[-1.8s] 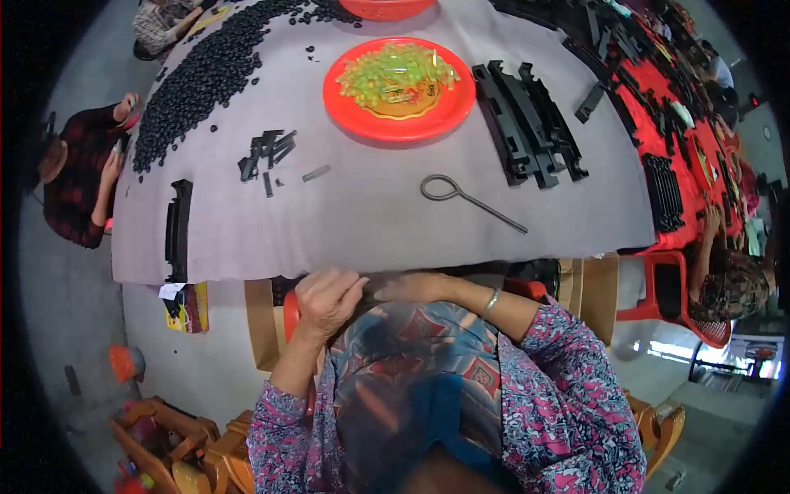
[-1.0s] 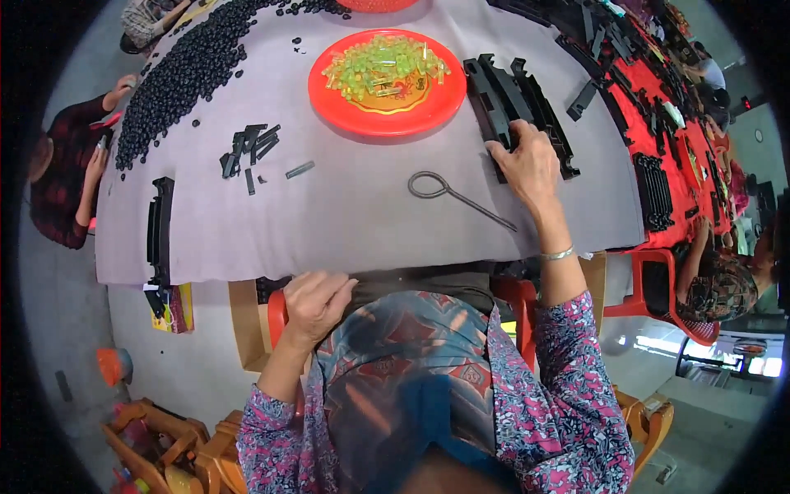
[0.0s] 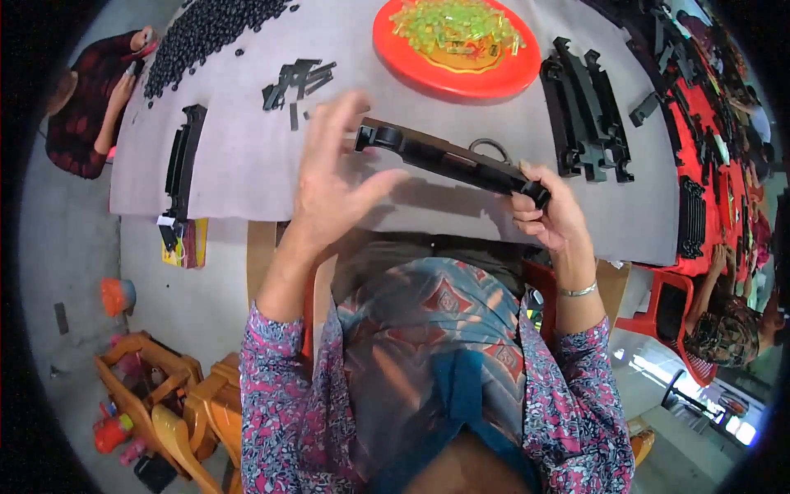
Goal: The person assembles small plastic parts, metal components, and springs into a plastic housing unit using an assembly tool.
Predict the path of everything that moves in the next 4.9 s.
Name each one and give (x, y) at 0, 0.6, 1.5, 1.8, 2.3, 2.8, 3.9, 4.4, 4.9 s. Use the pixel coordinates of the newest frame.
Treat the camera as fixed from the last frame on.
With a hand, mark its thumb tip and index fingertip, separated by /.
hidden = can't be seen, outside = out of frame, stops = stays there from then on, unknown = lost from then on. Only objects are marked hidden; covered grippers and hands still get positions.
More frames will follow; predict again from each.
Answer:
long black plastic housing: (452, 162) (445, 176) (434, 195) (440, 192) (444, 186) (453, 181) (441, 181) (434, 179) (434, 180)
metal rod tool with loop handle: (505, 158) (505, 158) (515, 165) (529, 160) stops
left hand: (399, 172)/(350, 84) (401, 195)/(396, 162) (409, 212)/(404, 183) (417, 208)/(410, 180) (423, 203)/(418, 173) (446, 199)/(446, 172) (420, 195)/(419, 169) (415, 191)/(418, 164) (413, 190)/(415, 164)
right hand: (523, 159)/(511, 181) (533, 141)/(503, 164) (512, 167)/(527, 166) (524, 158)/(533, 159) (531, 157)/(538, 154) (478, 52)/(476, 42) (470, 169)/(467, 159) (450, 169)/(453, 159) (451, 169)/(452, 158)

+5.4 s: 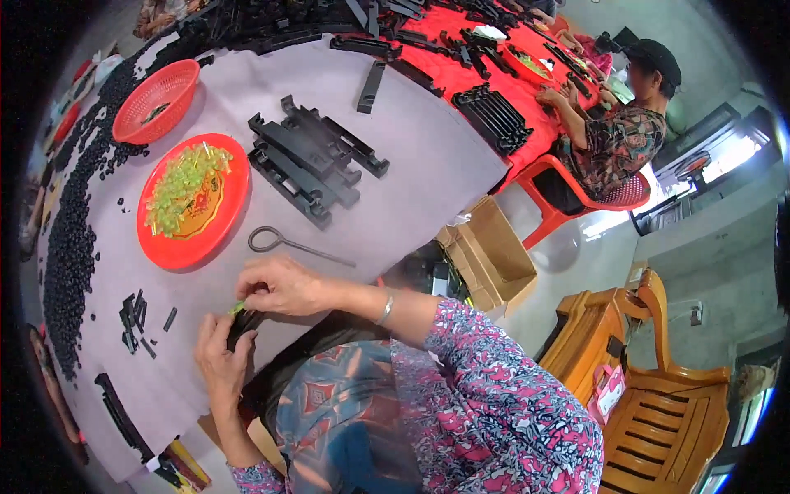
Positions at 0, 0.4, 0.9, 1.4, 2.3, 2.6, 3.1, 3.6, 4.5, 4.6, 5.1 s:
long black plastic housing: (244, 322) (239, 327) (242, 326) (236, 329) (234, 327) (236, 328) (234, 331) (226, 340) (230, 333) stops
small translucent green vial: (237, 308) (236, 311) (248, 300) (243, 316) (241, 317) (241, 318) (234, 322) stops
left hand: (250, 337)/(233, 319) (252, 335)/(239, 318) (252, 331)/(229, 300) (252, 333)/(231, 309) (247, 320)/(245, 302) (244, 320)/(242, 301) (238, 326)/(230, 302) (244, 348)/(228, 325) (242, 354)/(223, 330) (229, 351)/(209, 330) (174, 328)/(167, 314)
right hand: (248, 306)/(246, 295) (253, 302)/(248, 291) (262, 293)/(260, 284) (258, 305)/(256, 297) (247, 312)/(244, 304) (256, 309)/(248, 301) (262, 325)/(245, 316) (257, 341)/(243, 334) (267, 300)/(256, 294) (283, 283)/(277, 280) (292, 292)/(290, 288)

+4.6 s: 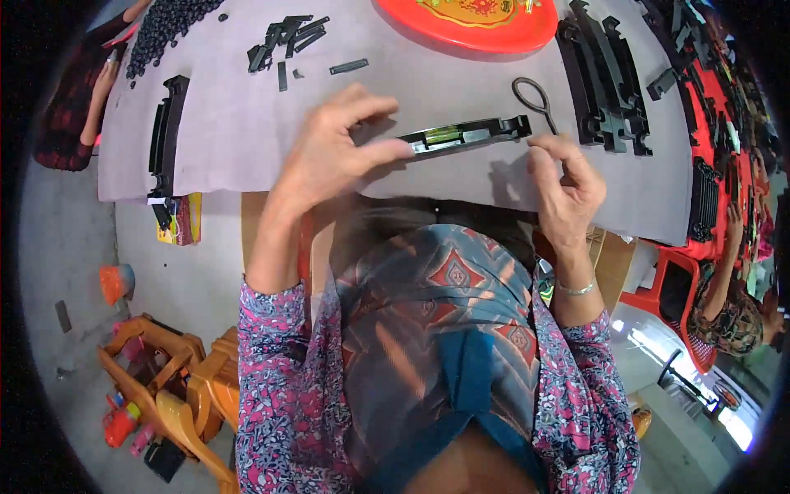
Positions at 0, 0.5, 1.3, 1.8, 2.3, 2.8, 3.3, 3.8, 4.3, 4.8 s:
long black plastic housing: (444, 138) (448, 137) (448, 137) (448, 137) (440, 139) (434, 143) (431, 144) (430, 147) (439, 141) (444, 141)
small flat black cover strip: (348, 65) (354, 67) (433, 107) (455, 169) (466, 127) (446, 137) (443, 138) (448, 139) stops
left hand: (399, 149)/(392, 111) (338, 79)/(343, 60) (400, 118)/(411, 106) (433, 165)/(439, 159) (411, 156)/(413, 112) (424, 161)/(416, 131) (423, 160)/(415, 132) (417, 166)/(414, 135) (417, 165)/(431, 145) (414, 164)/(434, 144)
right hand: (533, 150)/(531, 142) (517, 161)/(519, 156) (501, 158)/(498, 145) (474, 171)/(477, 165) (485, 132)/(488, 133) (466, 126)/(473, 129) (468, 128)/(477, 126) (473, 128)/(484, 119) (473, 128)/(481, 118) (471, 130)/(476, 117)

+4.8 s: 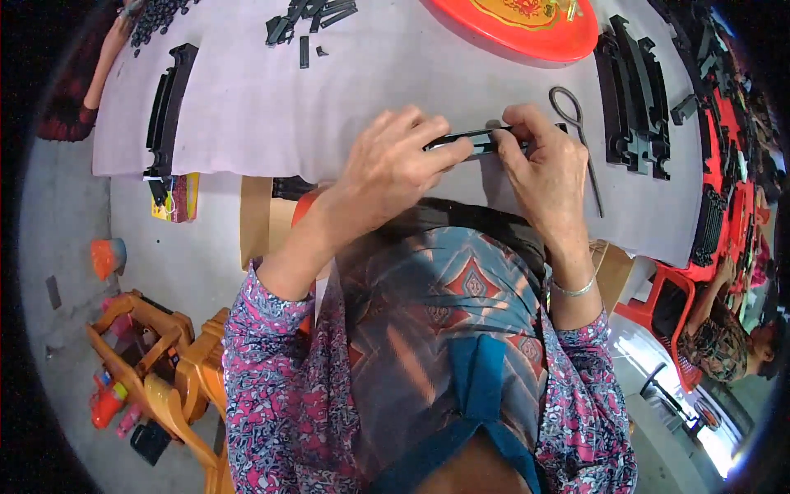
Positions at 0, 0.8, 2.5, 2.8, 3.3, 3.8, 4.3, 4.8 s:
long black plastic housing: (475, 143) (473, 142) (501, 139) (502, 139) (505, 136) (503, 135) (501, 137) (480, 146)
metal rod tool with loop handle: (584, 141) (584, 141) (576, 126) (576, 132) (626, 142) (610, 99) (590, 114) (554, 135)
small flat black cover strip: (483, 141) hidden (511, 138) (511, 139) (513, 138) hidden hidden hidden
left hand: (439, 163)/(464, 145) (440, 161)/(458, 145) (469, 163)/(486, 143) (471, 159)/(488, 144) (469, 157)/(487, 142) (470, 159)/(488, 141) (474, 160)/(487, 142) (469, 168)/(486, 146)
right hand: (504, 135)/(511, 122) (483, 169)/(479, 145) (578, 142)/(584, 123) (576, 141)/(581, 125) (646, 144)/(636, 127) (641, 67)/(598, 112) (609, 61)/(579, 120) (520, 112)/(513, 123)

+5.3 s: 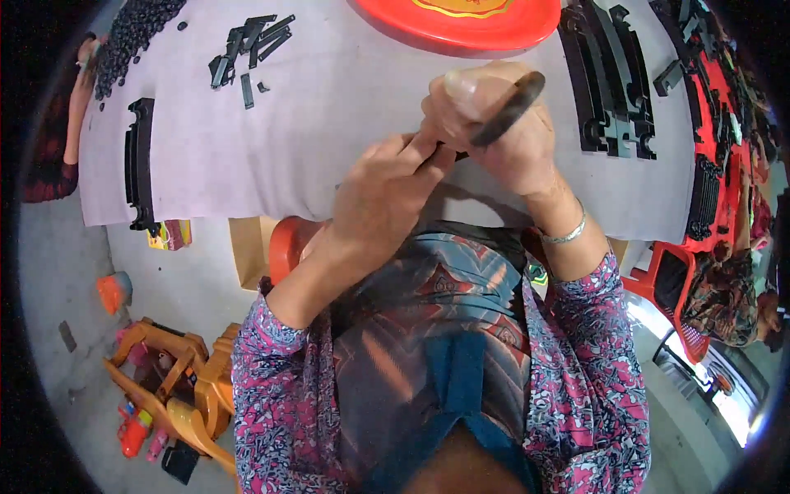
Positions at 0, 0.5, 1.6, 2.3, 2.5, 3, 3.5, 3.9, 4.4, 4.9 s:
long black plastic housing: (442, 148) hidden (452, 145) (459, 149) stops
metal rod tool with loop handle: (494, 123) (504, 135) (544, 112) (563, 120) (566, 117) (569, 111) stops
right hand: (448, 138)/(452, 133) (464, 127)/(463, 138) (536, 54)/(529, 121) (572, 75)/(551, 135) (575, 69)/(556, 131) (583, 66)/(562, 123) (581, 71)/(557, 123) (581, 67)/(558, 121) (584, 70)/(560, 123) (587, 75)/(559, 119)

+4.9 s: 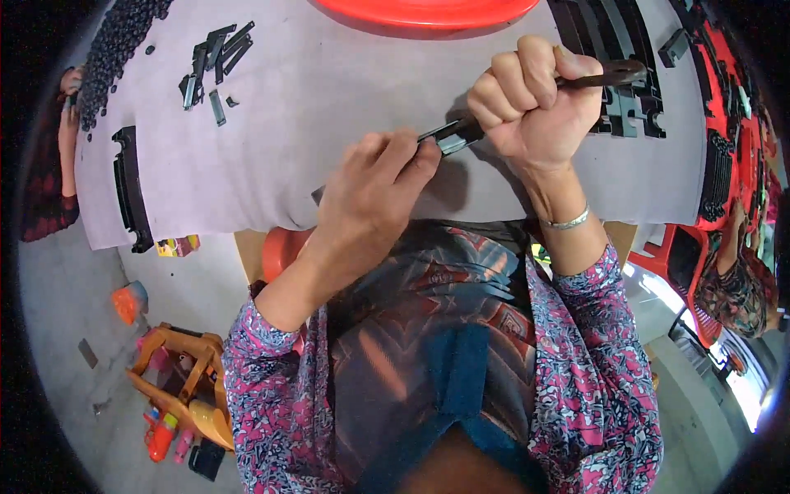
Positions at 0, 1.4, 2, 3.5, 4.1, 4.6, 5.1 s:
long black plastic housing: (444, 141) (422, 148) (413, 164) (448, 161) stops
metal rod tool with loop handle: (555, 85) (581, 123) (480, 95) (562, 133) (557, 131) (540, 131) (545, 130)
small flat black cover strip: hidden (422, 148) hidden (461, 159) stops
left hand: (414, 177)/(430, 147) (365, 190)/(359, 162) (432, 233)/(411, 150) (430, 183)/(433, 143) (421, 189)/(432, 171) stops
right hand: (576, 46)/(548, 98) (565, 97)/(539, 89) (447, 106)/(432, 83) (631, 83)/(593, 142) (620, 75)/(587, 137) (593, 75)/(565, 136) (596, 74)/(571, 134)

